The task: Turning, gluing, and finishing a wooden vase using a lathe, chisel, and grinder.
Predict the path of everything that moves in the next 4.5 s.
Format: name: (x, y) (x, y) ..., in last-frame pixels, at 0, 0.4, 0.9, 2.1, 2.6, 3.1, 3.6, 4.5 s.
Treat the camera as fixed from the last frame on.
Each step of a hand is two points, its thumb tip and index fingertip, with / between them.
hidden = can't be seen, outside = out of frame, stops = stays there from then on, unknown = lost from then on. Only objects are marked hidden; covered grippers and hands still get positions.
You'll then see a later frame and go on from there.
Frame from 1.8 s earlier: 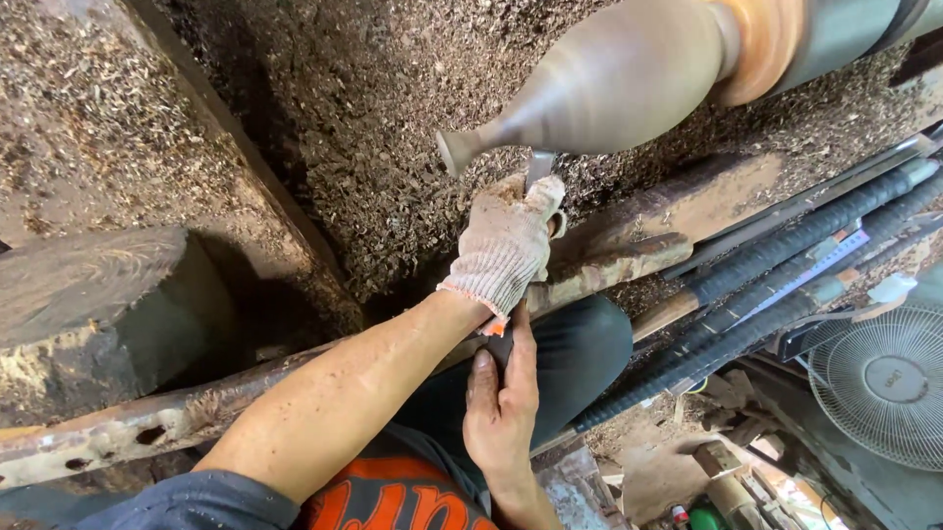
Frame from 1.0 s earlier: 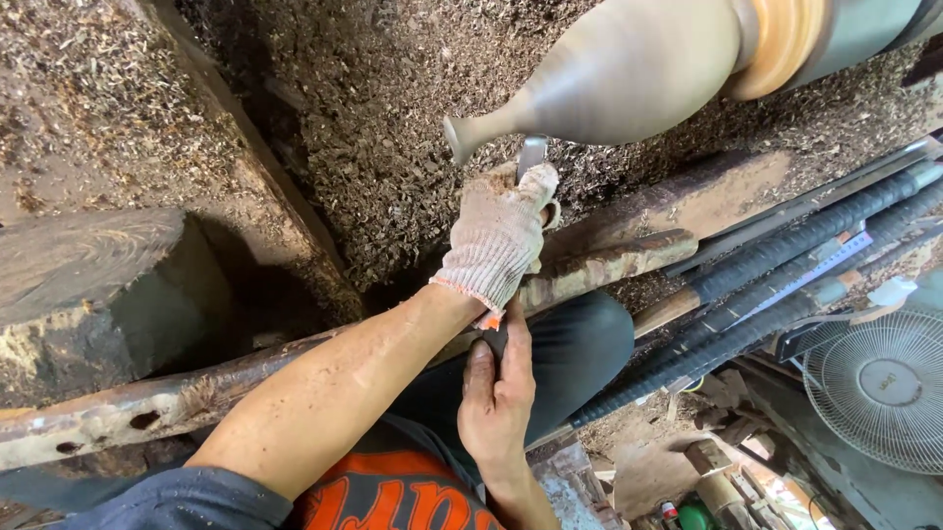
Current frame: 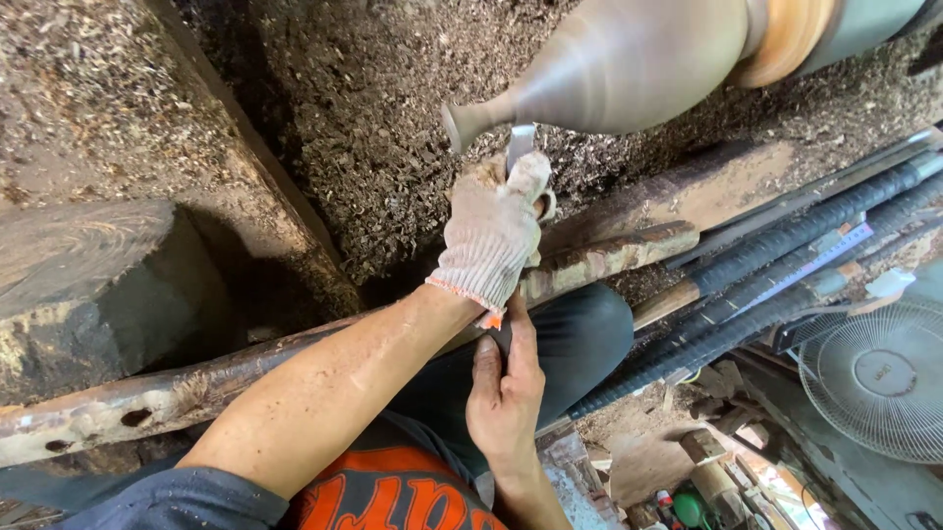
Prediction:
flat straight steel chisel: (508, 269) (515, 267) (522, 265) (515, 264) (517, 268) (519, 265) (516, 264) (493, 290)
left hand: (542, 166)/(538, 176) (552, 161)/(549, 178) (566, 162)/(553, 178) (546, 153)/(547, 165) (555, 145)/(559, 161) (567, 142)/(572, 157) (550, 138)/(543, 151) (502, 186)/(511, 199)
right hand: (490, 338)/(514, 290) (492, 333)/(518, 285) (493, 332)/(524, 283) (501, 335)/(519, 288) (497, 334)/(522, 285) (497, 329)/(524, 287) (497, 330)/(519, 287) (495, 375)/(514, 324)

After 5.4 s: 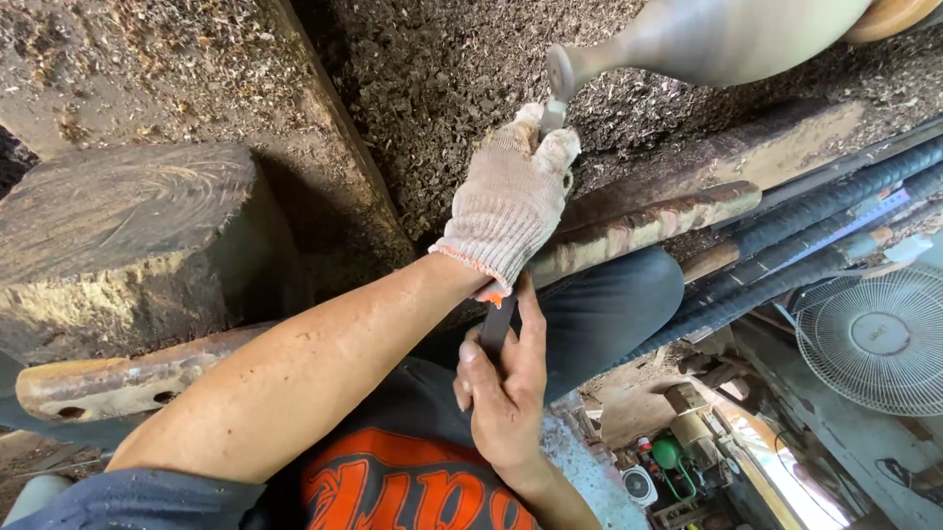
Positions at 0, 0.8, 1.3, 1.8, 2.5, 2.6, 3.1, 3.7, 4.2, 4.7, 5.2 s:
flat straight steel chisel: (511, 268) (502, 264) (523, 259) (545, 262) (815, 269) (808, 256) (782, 284) hidden hidden hidden hidden
hook-tipped steel scraper: hidden hidden hidden hidden (887, 253) (887, 253) (887, 253) (887, 253) (887, 253) (852, 198) (791, 313)
long notched wooden tool rest bar: (398, 306) (398, 306) (398, 306) (398, 306) (398, 306) (398, 306) (398, 306) (374, 204) (416, 265) (417, 263) (456, 263)
left hand: (569, 136)/(562, 132) (563, 133)/(538, 117) (565, 135)/(545, 112) (548, 113)/(549, 107) (540, 77)/(522, 27) (534, 71)/(519, 33) (543, 69)/(520, 11) (352, 238)/(309, 144) (404, 298)/(384, 224) (449, 275)/(459, 214) (581, 227)/(535, 174)
right hand: (466, 346)/(523, 275) (475, 342)/(513, 269) (493, 347)/(529, 283) (526, 360)/(576, 300) (751, 294)/(778, 284) (740, 279)/(776, 270) (684, 270)/(759, 281) (728, 252)/(766, 259) (780, 219)/(804, 197) (770, 214)/(780, 204) (728, 232)/(752, 223)

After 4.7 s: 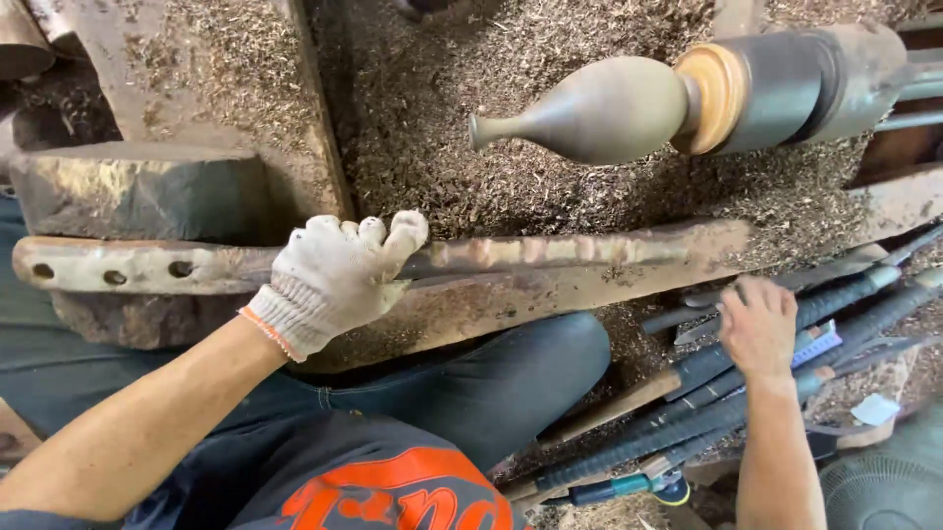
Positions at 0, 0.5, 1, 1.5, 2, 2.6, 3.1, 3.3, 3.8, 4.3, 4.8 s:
hook-tipped steel scraper: (769, 283) (632, 294) (567, 268) (565, 230) (560, 213) (562, 210) (563, 212) (562, 211) (565, 218) stops
long notched wooden tool rest bar: (376, 261) (436, 258) stops
left hand: (403, 282)/(412, 226) (509, 255)/(483, 220) (555, 248)/(572, 242) (535, 206)/(525, 229) (537, 196)/(536, 210) (541, 188)/(535, 205) (541, 188)/(531, 210) (541, 183)/(537, 197) (544, 185)/(533, 205) stops
right hand: (720, 307)/(727, 298) (627, 271)/(645, 264) (576, 262)/(553, 254) (599, 307)/(596, 265) (591, 288)/(585, 250) stops

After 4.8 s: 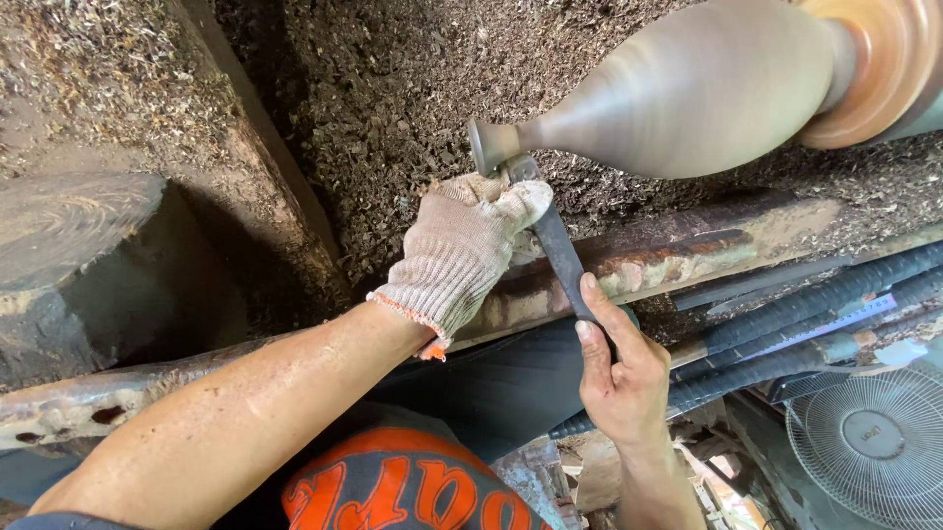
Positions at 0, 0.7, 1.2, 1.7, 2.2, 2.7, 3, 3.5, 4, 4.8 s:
hook-tipped steel scraper: (564, 262) (561, 268) (561, 269) (562, 268) (566, 272) (586, 315) (756, 365) (762, 252) stops
long notched wooden tool rest bar: (368, 339) (368, 339) (368, 339) (368, 339) (368, 339) (368, 339) (368, 339) (368, 339) (368, 339) (419, 160)
green angle grinder with yellow sanding pad: hidden hidden hidden hidden hidden (630, 416) (630, 416) (630, 416) (589, 396) outside
left hand: (543, 196)/(527, 219) (556, 189)/(560, 176) (548, 178)/(557, 178) (554, 177)/(564, 174) (568, 179)/(576, 180) (600, 164)/(642, 108) (514, 136)/(504, 56) unknown
right hand: (584, 324)/(590, 285) (570, 330)/(581, 288) (570, 329)/(582, 288) (568, 331)/(579, 293) (566, 333)/(581, 296) (583, 388)/(607, 350) (728, 397)/(753, 381) (688, 356)/(720, 361) (567, 398)/(581, 406) outside

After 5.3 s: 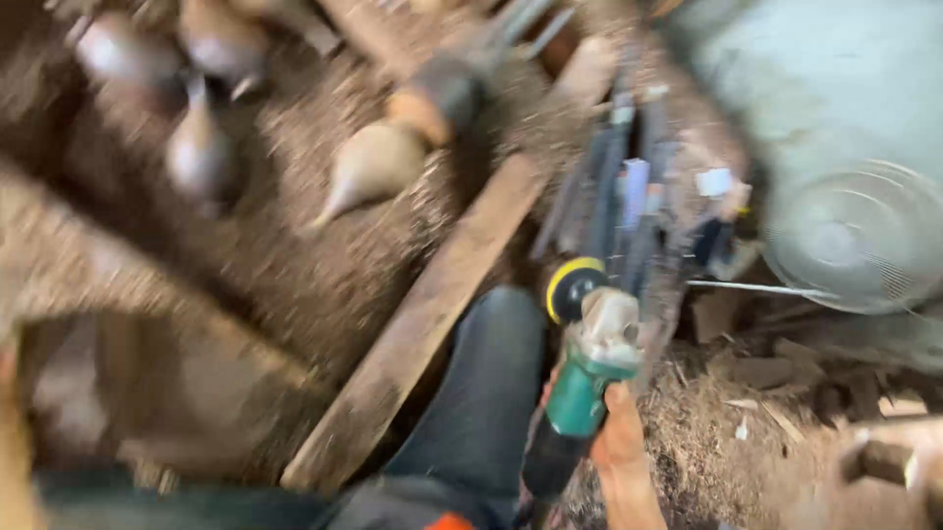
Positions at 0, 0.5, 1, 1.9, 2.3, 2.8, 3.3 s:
long notched wooden tool rest bar: (197, 328) outside stops
green angle grinder with yellow sanding pad: (585, 383) (466, 356) (397, 329) (403, 337) (376, 347) (348, 355) (394, 336)
left hand: (202, 258)/(193, 260) (428, 354)/(429, 330) (396, 349)/(394, 317) (350, 334)/(364, 311) (327, 353)/(355, 326) (277, 371)/(323, 321) (336, 346)/(340, 321)
right hand: (616, 384)/(574, 354) (482, 366)/(474, 330) (419, 349)/(414, 325) (438, 386)/(432, 357) (396, 400)/(395, 368) (363, 403)/(371, 373) (451, 371)/(450, 344)

